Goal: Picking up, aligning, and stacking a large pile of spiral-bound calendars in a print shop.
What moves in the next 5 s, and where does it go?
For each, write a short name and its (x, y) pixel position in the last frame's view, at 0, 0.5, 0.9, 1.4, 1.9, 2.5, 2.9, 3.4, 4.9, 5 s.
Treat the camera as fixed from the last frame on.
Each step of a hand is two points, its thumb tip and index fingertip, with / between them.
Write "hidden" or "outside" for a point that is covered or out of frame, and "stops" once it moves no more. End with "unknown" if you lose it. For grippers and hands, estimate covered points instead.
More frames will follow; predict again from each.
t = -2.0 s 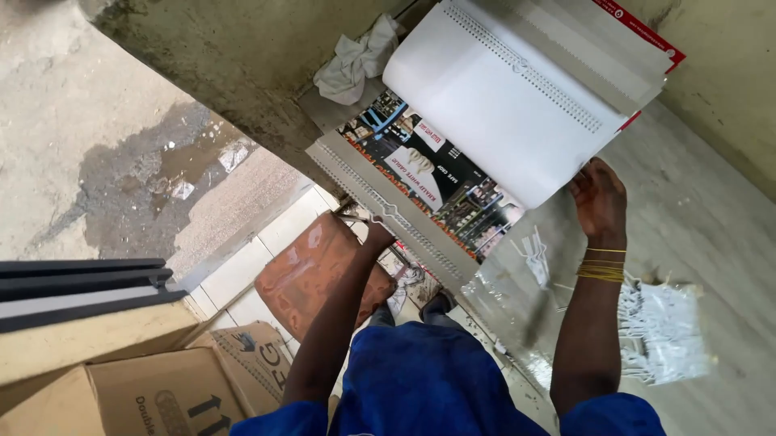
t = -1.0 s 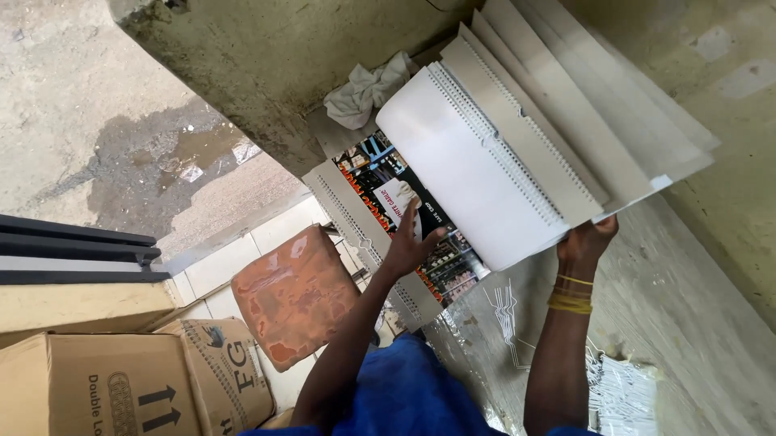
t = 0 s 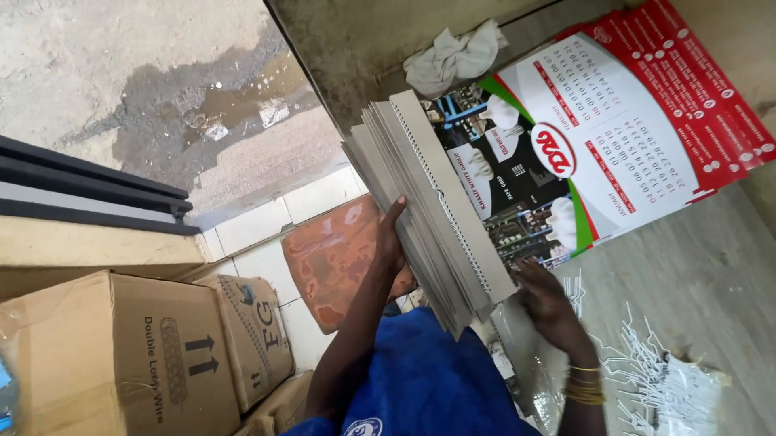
stack of spiral-bound calendars: (540, 163) (524, 168) (521, 168) (533, 161) (543, 154) (554, 155) (550, 160) (545, 161) (556, 159) (558, 158)
left hand: (406, 201)/(416, 199) (401, 199)/(397, 199) (398, 208)/(368, 206) (463, 244)/(433, 208) (449, 238)/(435, 216) (483, 237)/(455, 195) (480, 227)/(451, 188) (463, 232)/(417, 207) (466, 231)/(460, 242) (470, 229)/(468, 238)
right hand: (515, 307)/(518, 266) (464, 263)/(475, 240) (472, 260)/(470, 248) (471, 259)/(475, 242) (513, 240)/(511, 224) (525, 233)/(518, 216) (510, 237)/(502, 222) (510, 238)/(515, 225) (498, 235)/(504, 222) (511, 227)/(513, 216)

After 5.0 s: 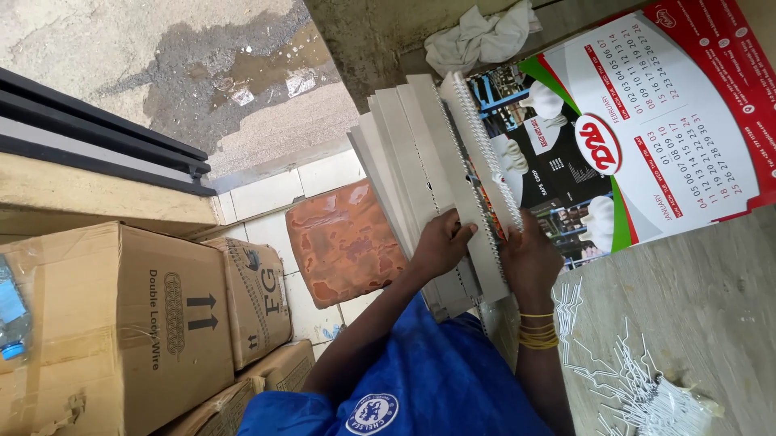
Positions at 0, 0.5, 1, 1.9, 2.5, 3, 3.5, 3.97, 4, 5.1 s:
stack of spiral-bound calendars: (570, 157) (570, 158) (559, 156) (553, 158) (564, 157) (563, 157) (560, 152) (570, 145) (570, 145) (569, 151)
left hand: (467, 221)/(465, 231) (496, 219)/(494, 217) (454, 224)/(427, 196) (466, 212)/(463, 214) (479, 211)/(481, 205) (462, 225)/(458, 220) (478, 226)/(467, 224) (494, 232)/(473, 214) (495, 234)/(475, 215) (482, 224)/(464, 203)
right hand: (511, 224)/(515, 213) (509, 227)/(511, 219) (502, 231)/(511, 227) (494, 230)/(515, 222) (486, 224)/(505, 217) (511, 219)/(524, 211) (489, 239)/(496, 211) (504, 230)/(514, 194) (502, 231)/(513, 196) (507, 223)/(526, 213)

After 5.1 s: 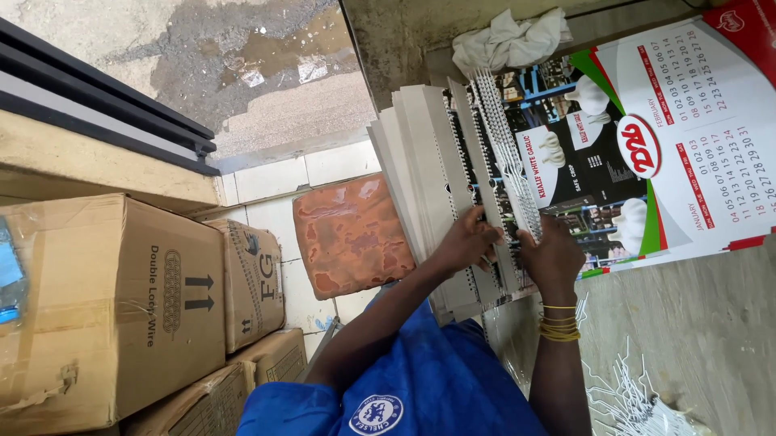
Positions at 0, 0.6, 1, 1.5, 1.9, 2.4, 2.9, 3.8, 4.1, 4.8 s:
left hand: (499, 229)/(480, 206) (527, 227)/(491, 185) (496, 221)/(483, 186) (508, 218)/(494, 172) (533, 218)/(500, 194) (528, 224)/(502, 180) (524, 232)/(511, 178) (524, 224)/(528, 210) (529, 228)/(533, 209) (522, 225)/(532, 211)
right hand: (520, 230)/(540, 222) (518, 228)/(536, 227) (534, 228)/(544, 225) (545, 219)/(546, 219) (532, 221)/(544, 223) (538, 232)/(547, 219) (543, 225)/(545, 211) (565, 242)/(582, 220) (576, 241)/(594, 219) (580, 242)/(600, 224)

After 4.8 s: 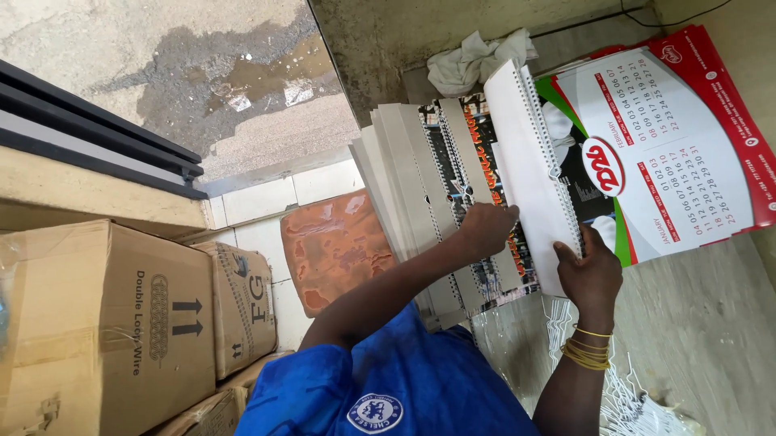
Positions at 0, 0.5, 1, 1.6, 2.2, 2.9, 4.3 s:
left hand: (504, 230)/(513, 216) (524, 248)/(518, 233) (523, 252)/(524, 238) (493, 260)/(502, 231) (512, 243)/(505, 241) (520, 253)/(518, 256) (514, 172)/(477, 163)
right hand: (557, 242)/(575, 224) (561, 241)/(578, 224) (554, 237)/(570, 220) (540, 239)/(554, 228) (539, 230)/(551, 221) (539, 196)/(551, 201) (499, 235)/(530, 214)

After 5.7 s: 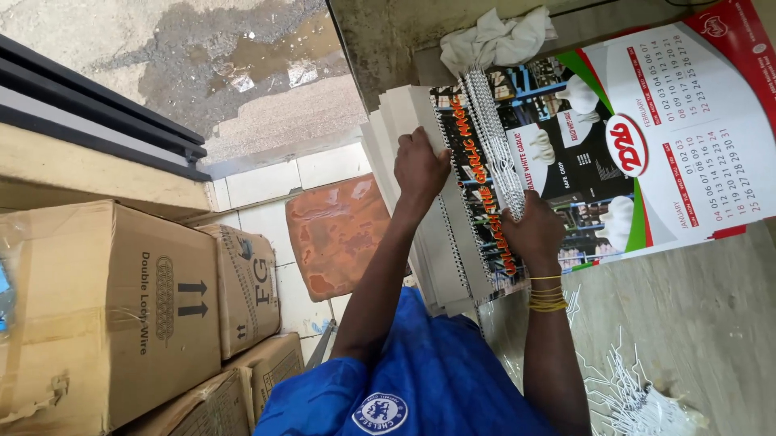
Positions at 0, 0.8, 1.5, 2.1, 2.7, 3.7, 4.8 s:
left hand: (445, 151)/(416, 128) (480, 149)/(481, 143) (496, 160)/(495, 148) (446, 96)/(414, 70) (439, 93)/(435, 83) (488, 149)/(487, 132) (502, 148)/(491, 124)
right hand: (507, 212)/(526, 196) (520, 197)/(534, 191) (494, 211)/(524, 195) (507, 208)/(524, 194) (516, 206)/(521, 196) (516, 204)/(525, 202) (500, 213)/(542, 190)

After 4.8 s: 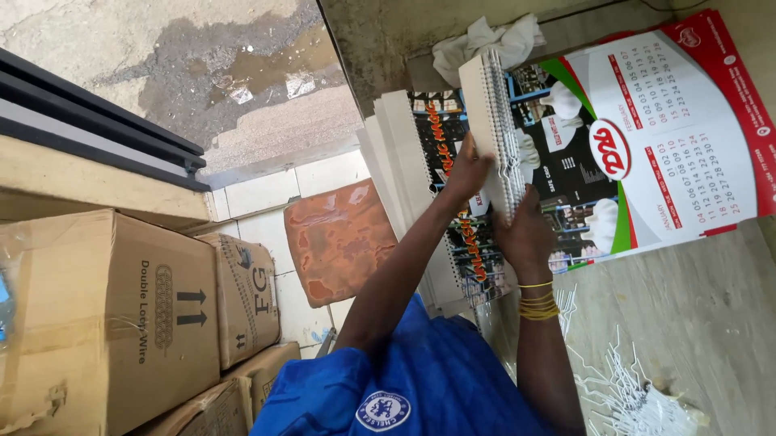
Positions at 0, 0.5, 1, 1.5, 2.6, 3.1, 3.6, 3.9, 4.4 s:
stack of spiral-bound calendars: (576, 161) (576, 164) (578, 162) (577, 168) (567, 165) stops
left hand: (490, 153)/(479, 130) (414, 106)/(395, 89) (436, 112)/(424, 111) (468, 116)/(462, 128) (407, 120)/(384, 103) (415, 116)/(399, 93) (461, 146)/(462, 138) (457, 144)/(460, 136) (418, 130)/(392, 110)
right hand: (490, 215)/(530, 192) (501, 208)/(527, 187) (506, 208)/(527, 188) (503, 203)/(532, 186) (496, 210)/(513, 186) (497, 212)/(518, 187) (480, 207)/(509, 189) (464, 230)/(506, 193) (486, 219)/(512, 186)

